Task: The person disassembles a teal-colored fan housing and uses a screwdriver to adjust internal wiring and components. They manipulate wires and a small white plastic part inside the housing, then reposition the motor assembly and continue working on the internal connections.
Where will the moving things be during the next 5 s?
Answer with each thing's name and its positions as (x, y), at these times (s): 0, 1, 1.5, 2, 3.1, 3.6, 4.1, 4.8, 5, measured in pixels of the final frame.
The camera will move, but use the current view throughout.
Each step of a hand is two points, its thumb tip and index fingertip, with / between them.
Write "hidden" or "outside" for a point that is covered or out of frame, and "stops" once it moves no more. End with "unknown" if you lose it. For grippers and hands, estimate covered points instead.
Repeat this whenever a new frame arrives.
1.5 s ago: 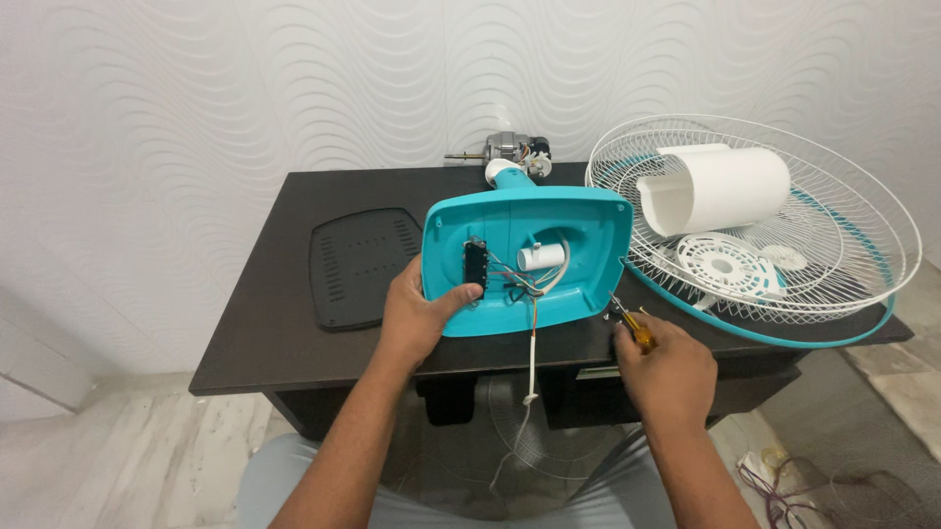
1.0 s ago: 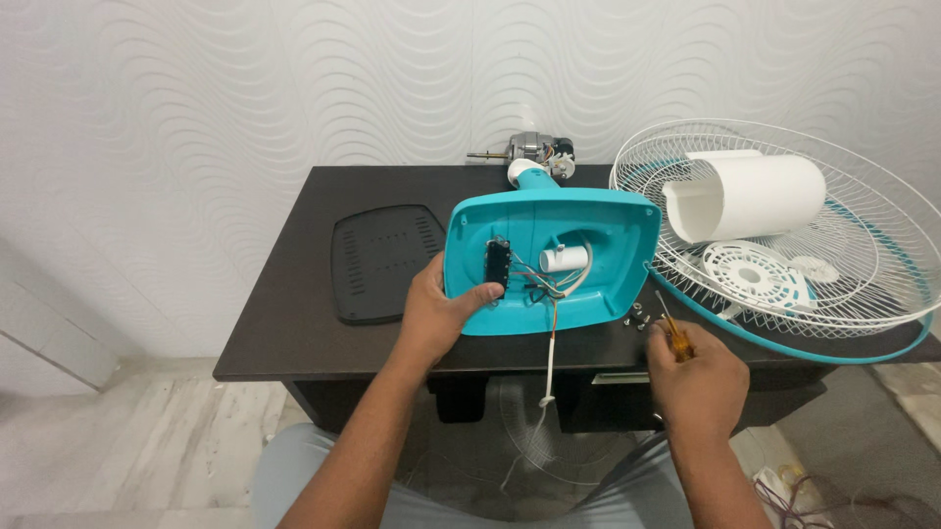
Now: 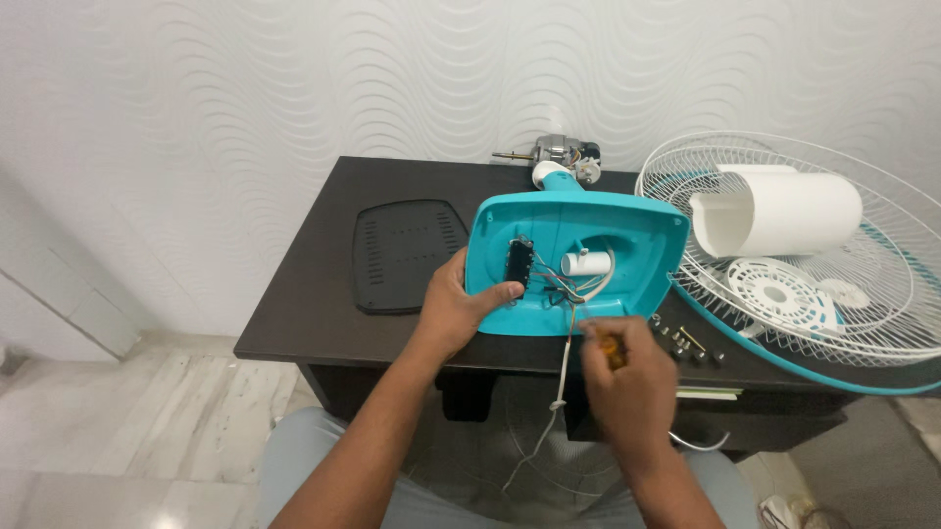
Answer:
yellow-handled screwdriver: (609, 344) (545, 307) (542, 311) (530, 314) (528, 325) stops
right hand: (588, 330)/(598, 331) (520, 310)/(525, 304) (518, 310)/(527, 303) (516, 313)/(524, 314) (516, 320)/(526, 308) stops

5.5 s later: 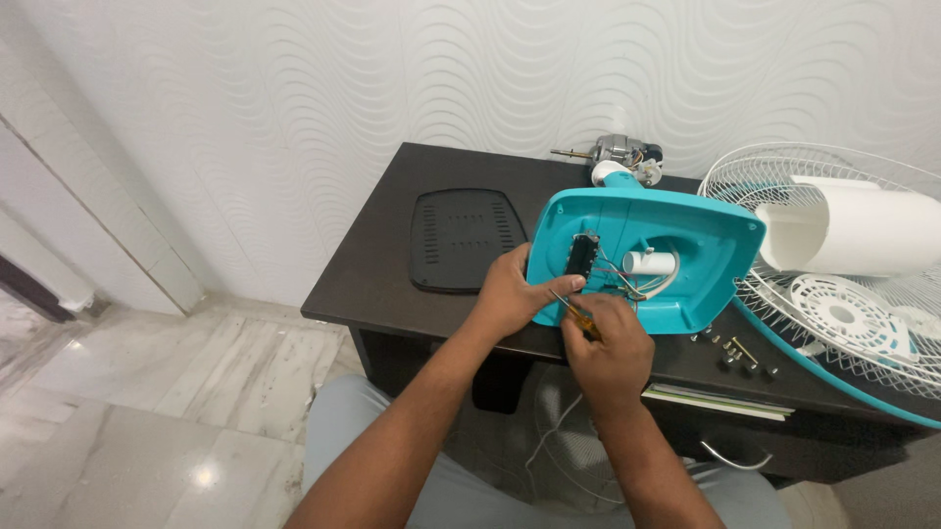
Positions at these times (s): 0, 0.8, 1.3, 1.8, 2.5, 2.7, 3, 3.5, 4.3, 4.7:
yellow-handled screwdriver: (579, 317) (581, 313) (580, 314) (581, 315) (579, 315) (580, 314) (581, 317) (612, 349) (583, 363) (582, 348)
right hand: (568, 312)/(576, 300) (569, 308)/(582, 304) (569, 309)/(580, 300) (569, 311)/(584, 301) (570, 311)/(579, 299) (569, 309)/(579, 299) (570, 312)/(579, 299) (594, 352)/(598, 330) (588, 353)/(567, 345) (585, 349)/(567, 341)

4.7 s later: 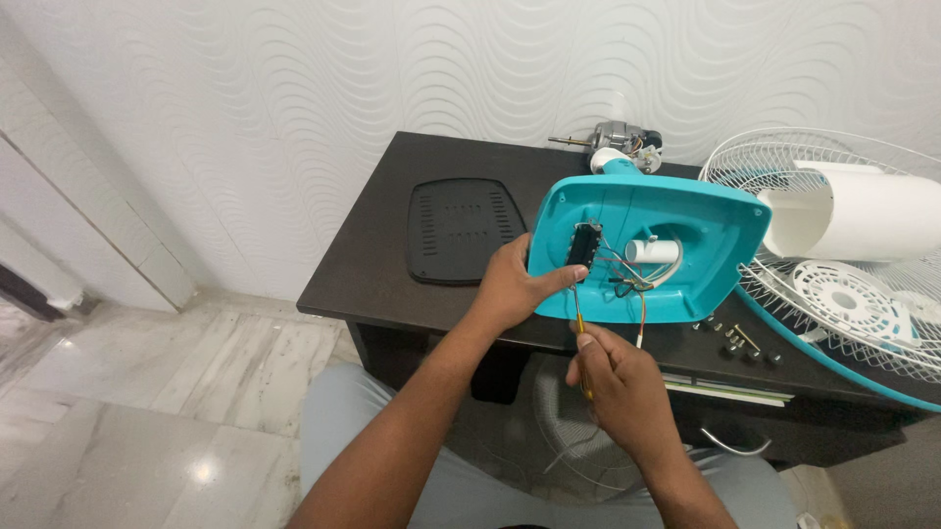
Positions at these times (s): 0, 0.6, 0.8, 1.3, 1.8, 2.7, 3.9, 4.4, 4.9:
yellow-handled screwdriver: (582, 338) (582, 339) (579, 340) (581, 344) (589, 331) (603, 332) stops
right hand: (586, 338)/(568, 330) (586, 335)/(566, 326) (583, 336)/(563, 327) (587, 329)/(578, 334) (583, 342)/(597, 331) (603, 342)/(619, 336) (603, 338)/(621, 343) (600, 345)/(626, 329) (599, 338)/(608, 339)

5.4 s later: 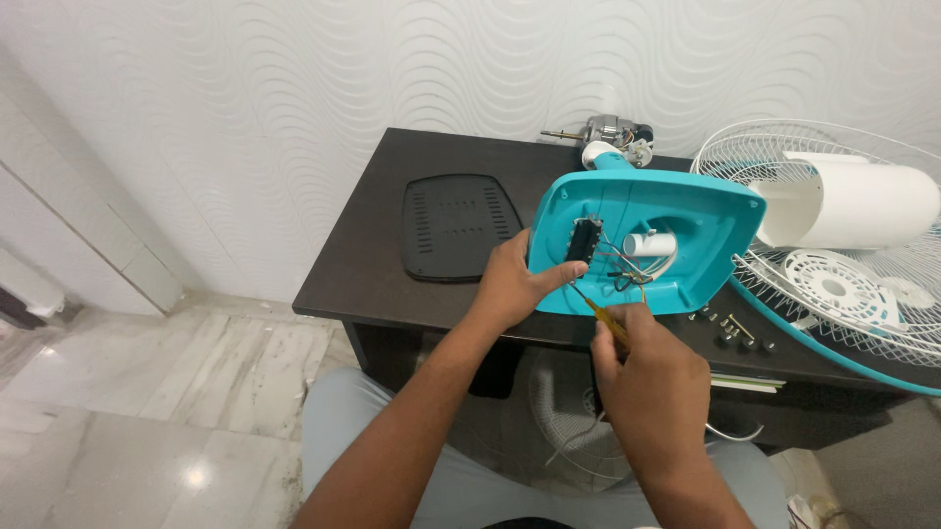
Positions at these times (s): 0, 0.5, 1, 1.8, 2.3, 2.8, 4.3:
yellow-handled screwdriver: (604, 317) (603, 319) (592, 309) (589, 305) (606, 319) stops

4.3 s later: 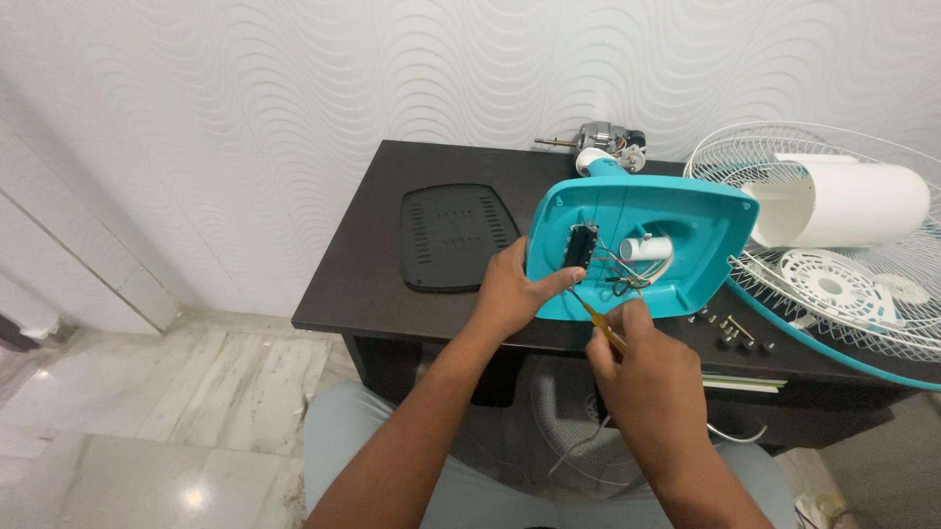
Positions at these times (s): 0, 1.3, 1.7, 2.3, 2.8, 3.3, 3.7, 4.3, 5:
yellow-handled screwdriver: (601, 323) (589, 307) (600, 330) (590, 316) (592, 333) (576, 308) (579, 314) (595, 315) (581, 308)
right hand: (595, 332)/(614, 327) (595, 302)/(603, 310) (587, 327)/(616, 314) (584, 331)/(601, 334) (585, 340)/(606, 330) (593, 363)/(591, 315) (580, 326)/(577, 319) (605, 314)/(577, 315) (597, 356)/(590, 307)

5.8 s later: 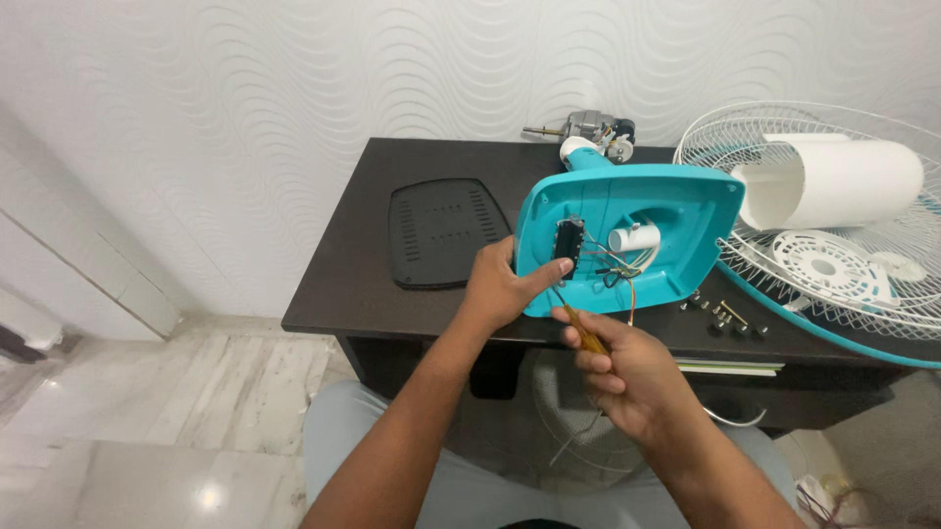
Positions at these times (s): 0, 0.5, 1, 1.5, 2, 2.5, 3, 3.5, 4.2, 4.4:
yellow-handled screwdriver: (581, 328) (586, 302) (583, 302) (589, 314) (585, 310) (573, 300) (578, 311) (675, 328) (691, 306) (691, 305)
left hand: (565, 263)/(553, 256) (567, 264)/(554, 253) (567, 266)/(553, 259) (568, 266)/(552, 261) (567, 267)/(552, 261) (566, 264)/(553, 257) (567, 266)/(550, 257) (562, 259)/(542, 237) stops
right hand: (585, 311)/(561, 318) (588, 324)/(587, 298) (588, 328)/(583, 297) (588, 328)/(592, 311) (586, 328)/(588, 310) (578, 326)/(579, 307) (589, 321)/(569, 316) (650, 323)/(665, 344) (683, 316)/(696, 292) (683, 316)/(693, 300)

